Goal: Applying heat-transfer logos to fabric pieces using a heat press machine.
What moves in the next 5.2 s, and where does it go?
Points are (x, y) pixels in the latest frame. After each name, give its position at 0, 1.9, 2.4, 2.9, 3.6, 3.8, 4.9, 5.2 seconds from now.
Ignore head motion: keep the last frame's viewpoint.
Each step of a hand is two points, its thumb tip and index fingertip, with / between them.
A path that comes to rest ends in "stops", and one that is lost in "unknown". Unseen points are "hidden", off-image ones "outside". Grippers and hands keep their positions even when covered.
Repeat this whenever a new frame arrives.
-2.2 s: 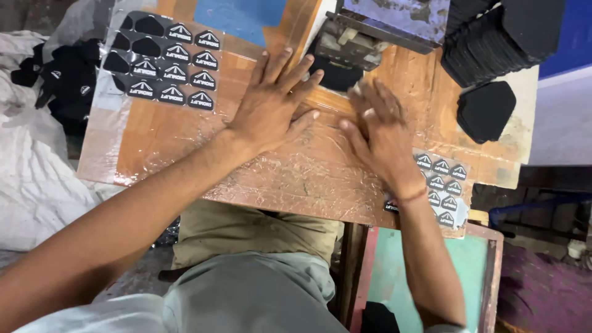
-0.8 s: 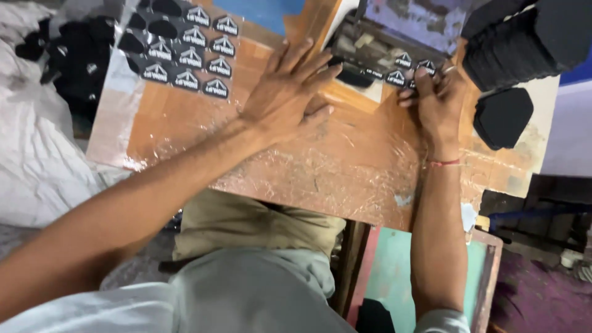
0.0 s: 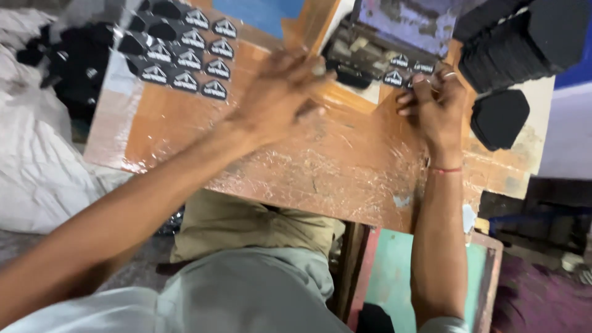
clear sheet of logo transfers: (178, 51) (414, 163) (432, 191) (432, 191) (432, 191) (432, 191) (322, 124) (364, 68)
clear sheet of logo transfers: (400, 72) (405, 82) (393, 73) (227, 65) (177, 43) stops
black fabric piece: (348, 67) (348, 67) (350, 64) (177, 62) (127, 53) stops
black fabric piece: (500, 118) (500, 118) (500, 118) (487, 125) (342, 62) (344, 69) stops
right hand: (417, 74)/(418, 68) (453, 178)/(459, 172) (485, 182)/(516, 168) (504, 157)/(516, 149) (348, 121)/(361, 83) (350, 117)/(359, 92) (368, 138)/(365, 127) (396, 67)/(395, 60)

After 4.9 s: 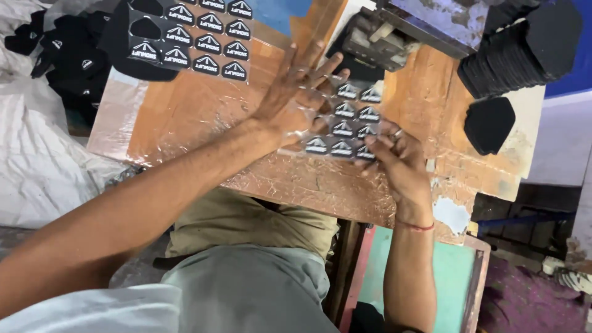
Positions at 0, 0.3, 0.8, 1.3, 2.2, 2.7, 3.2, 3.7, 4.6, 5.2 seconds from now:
clear sheet of logo transfers: (335, 118) (375, 64) (381, 68) (391, 69) (378, 74) (378, 74) (378, 74) (379, 78) (170, 44) (170, 44)
clear sheet of logo transfers: (190, 35) (190, 35) (190, 35) (190, 35) (359, 127) (415, 167) (403, 173) (439, 182) stops
black fabric piece: (139, 42) (139, 42) (139, 42) (139, 42) (331, 108) (277, 98) hidden hidden hidden hidden
black fabric piece: (356, 63) (356, 63) (356, 63) (356, 63) (356, 63) (356, 63) (356, 63) (364, 61) (148, 52) (148, 52)
black fabric piece: (489, 124) (489, 124) (489, 124) (489, 124) (489, 124) (489, 124) (489, 124) (495, 130) (355, 80) (351, 58)
left hand: (329, 113)/(342, 72) (336, 113)/(339, 69) (334, 104)/(333, 61) (334, 105)/(332, 61) (320, 141)/(328, 86) (269, 113)/(259, 56) (228, 45)/(229, 17) (371, 77)/(357, 5) (288, 74)/(278, 17) (337, 59)/(329, 8)
right hand: (376, 135)/(373, 123) (404, 65)/(403, 58) (406, 60)/(404, 65) (404, 60)/(403, 69) (360, 156)/(365, 131) (421, 189)/(433, 179) (447, 183)/(452, 179) (484, 162)/(515, 141) (342, 148)/(366, 104) (357, 123)/(370, 91)

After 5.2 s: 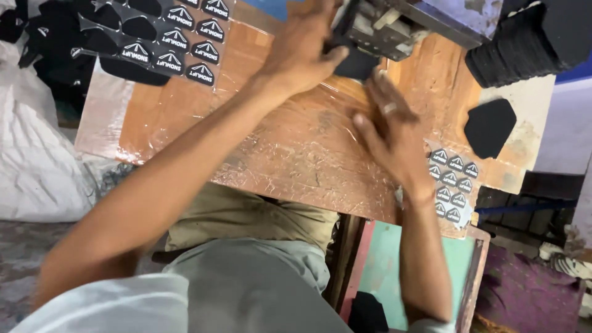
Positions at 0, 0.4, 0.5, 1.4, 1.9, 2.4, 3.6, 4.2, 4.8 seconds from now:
clear sheet of logo transfers: (157, 35) (157, 35) (157, 35) (157, 35) (157, 35) (157, 35) (157, 35) (132, 67) (323, 186)
clear sheet of logo transfers: (449, 185) (449, 185) (449, 185) (449, 185) (449, 185) (405, 128) (364, 93) (365, 101) (365, 101)
black fabric piece: (134, 46) (134, 46) (134, 46) (134, 46) (134, 46) (134, 46) (134, 46) (91, 71) (317, 104)
black fabric piece: (353, 56) (349, 117) (356, 118) (351, 61) (354, 57) stops
left hand: (339, 56)/(331, 2) (364, 172)/(368, 123) (352, 162)/(359, 113) (327, 101)/(338, 58) (329, 105)/(336, 64) (329, 106)/(338, 64) (323, 97)/(335, 56) (117, 84)/(68, 42) (314, 129)/(309, 81)
right hand: (359, 123)/(373, 90) (376, 147)/(381, 128) (375, 141)/(381, 125) (350, 118)/(367, 77) (415, 172)/(451, 155) (430, 151)/(437, 136) (392, 99)/(401, 81) (410, 179)/(420, 161) (342, 176)/(347, 175)

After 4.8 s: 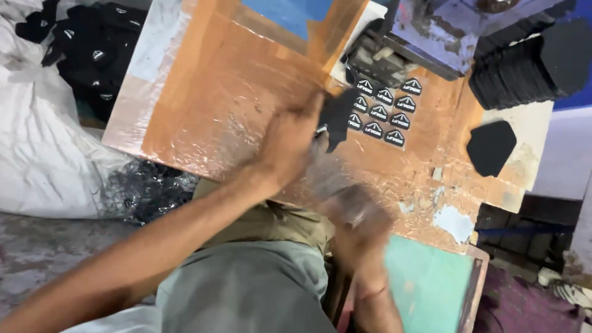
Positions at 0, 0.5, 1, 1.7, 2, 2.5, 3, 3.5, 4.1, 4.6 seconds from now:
clear sheet of logo transfers: (338, 194) (475, 189) (428, 182) (445, 211) (445, 211) (445, 211) (445, 211) (480, 237) (356, 104) (355, 103)
clear sheet of logo transfers: (377, 109) (377, 109) (377, 109) (353, 107) (240, 92) (192, 69) stops
black fabric piece: (337, 117) (338, 134) hidden hidden hidden hidden hidden hidden hidden hidden
black fabric piece: (364, 67) (364, 67) (364, 67) (355, 48) (229, 30) (184, 16) stops
black fabric piece: (491, 148) (491, 148) (491, 148) (492, 151) (415, 142) (367, 76) stops
left hand: (327, 140)/(324, 95) (332, 158)/(335, 88) (89, 28)/(91, 28) (352, 75)/(348, 37) (228, 66)/(221, 27) (338, 115)/(350, 66) (342, 123)/(349, 81) (339, 123)/(349, 86) (329, 106)/(342, 79) (329, 102)/(345, 73)
right hand: (353, 186)/(357, 185) (462, 189)/(465, 190) (454, 192)/(466, 183) (476, 171)/(495, 154) (408, 196)/(407, 179) (353, 136)/(375, 98) (363, 126)/(378, 101) (494, 241)/(497, 242) (385, 118)/(400, 95) (380, 109)/(398, 90)

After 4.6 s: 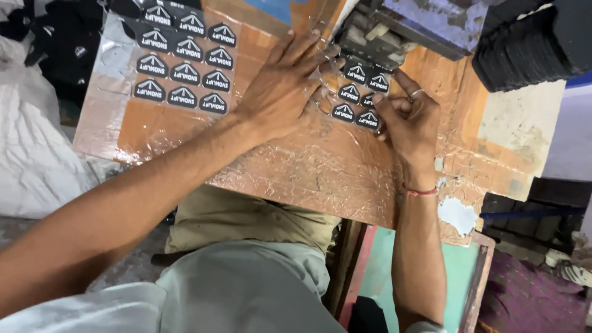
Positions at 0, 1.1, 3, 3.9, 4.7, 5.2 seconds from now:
clear sheet of logo transfers: (350, 91) (344, 91) (339, 90) (148, 77) stops
clear sheet of logo transfers: (172, 57) (171, 70) (446, 187) (446, 187) (446, 187) (469, 181)
black fabric piece: (359, 56) (359, 56) (364, 31) hidden (157, 21) (157, 21)
black fabric piece: hidden hidden hidden (347, 110) (354, 54) (354, 54)
left hand: (321, 91)/(338, 59) (152, 38)/(122, 17) (369, 62)/(353, 8) (268, 72)/(249, 42) (331, 106)/(332, 65) (326, 111)/(334, 70)
right hand: (377, 96)/(397, 74) (420, 182)/(424, 167) (525, 167)/(555, 158) (336, 182)/(362, 136) (367, 130)/(387, 107) (488, 192)/(492, 192)

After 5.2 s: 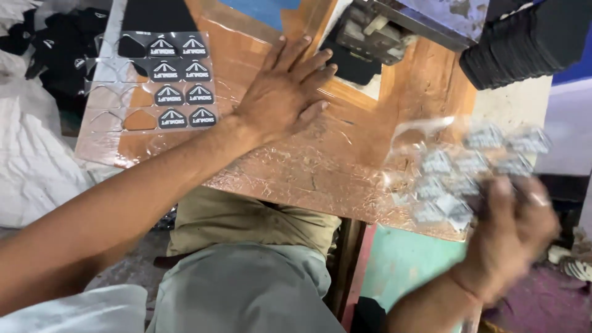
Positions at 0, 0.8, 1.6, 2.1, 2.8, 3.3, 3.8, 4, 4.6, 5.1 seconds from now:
clear sheet of logo transfers: (151, 81) (151, 81) (151, 81) (124, 93) (298, 153) (253, 216) (408, 165) (410, 162) (440, 177) (440, 177)
clear sheet of logo transfers: (462, 171) (368, 75) (367, 80) (368, 82) (368, 82) (368, 82) (368, 82) (368, 82) (347, 80) (182, 73)
black fabric piece: (157, 24) (157, 24) (157, 24) (97, 31) (309, 103) (309, 108) hidden hidden hidden hidden
black fabric piece: (352, 59) (352, 59) (352, 59) (352, 59) (352, 59) (352, 59) (352, 59) (352, 59) (339, 30) (147, 38)
left hand: (322, 108)/(329, 68) (319, 92)/(328, 54) (317, 94)/(326, 57) (134, 51)/(113, 28) (322, 101)/(298, 96) (324, 104)/(307, 91) (99, 70)/(85, 65) (96, 77)/(81, 59) (343, 67)/(337, 19) (169, 50)/(152, 22)
right hand: (481, 182)/(485, 182) (390, 85)/(402, 67) (389, 83)/(400, 67) (417, 178)/(424, 162) (299, 218)/(311, 195) (273, 234)/(267, 226) (449, 162)/(459, 151) (449, 162)/(461, 150) (540, 73)/(580, 48) (393, 182)/(405, 155)

